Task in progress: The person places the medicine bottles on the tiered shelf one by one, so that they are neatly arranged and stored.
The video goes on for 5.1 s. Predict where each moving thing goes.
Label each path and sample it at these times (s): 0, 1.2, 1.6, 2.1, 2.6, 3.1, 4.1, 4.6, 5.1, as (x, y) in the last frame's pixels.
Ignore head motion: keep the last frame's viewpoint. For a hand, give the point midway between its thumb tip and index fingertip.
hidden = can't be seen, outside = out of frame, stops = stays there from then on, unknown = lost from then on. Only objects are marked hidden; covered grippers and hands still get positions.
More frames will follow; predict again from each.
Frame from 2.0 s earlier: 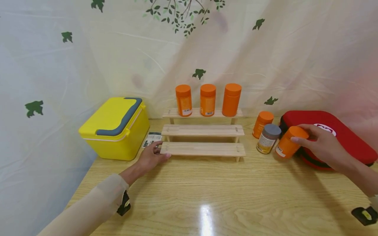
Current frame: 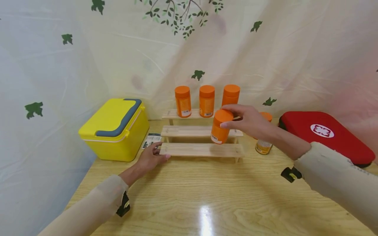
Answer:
orange medicine bottle with white label patch: (221, 127) (187, 122) stops
right hand: (221, 117) (184, 114) (182, 113) (181, 113) (183, 112) (195, 114) (254, 128) (273, 120) (281, 121)

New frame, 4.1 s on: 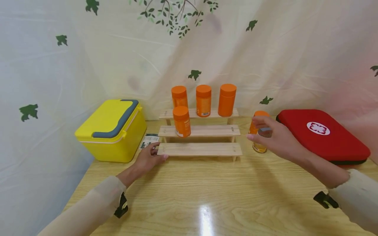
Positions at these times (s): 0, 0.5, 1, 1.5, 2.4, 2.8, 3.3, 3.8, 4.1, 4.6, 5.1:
gray-capped medicine bottle: (262, 141) (262, 141) (262, 141) (262, 137) (262, 138) (263, 135) (264, 126) (244, 121) (230, 119) (215, 118) (205, 121)
right hand: (250, 128) (269, 119) (277, 119) (267, 126) (263, 128) (264, 126) (266, 116) (244, 112) (231, 109) (214, 109) (202, 113)

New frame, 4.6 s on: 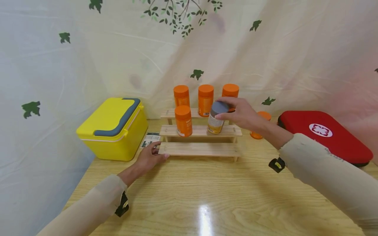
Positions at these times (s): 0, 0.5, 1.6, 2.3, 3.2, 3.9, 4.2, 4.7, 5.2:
gray-capped medicine bottle: (218, 118) (207, 121) stops
right hand: (216, 109) (204, 113) (204, 110) (226, 114) (267, 116) (266, 112) (262, 115) stops

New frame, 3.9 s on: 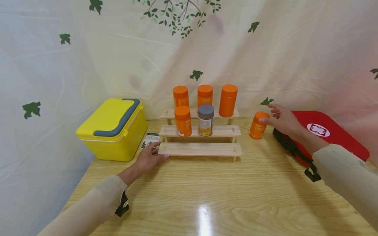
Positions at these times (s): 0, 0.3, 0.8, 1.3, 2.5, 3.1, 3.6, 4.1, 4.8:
orange medicine bottle: (259, 125) (259, 125) (258, 124) (258, 124) (270, 120) (256, 108) (238, 113) (231, 119) (228, 113)
right hand: (265, 112) (261, 115) (259, 115) (259, 116) (269, 112) (256, 99) (236, 105) (229, 111) (227, 111)

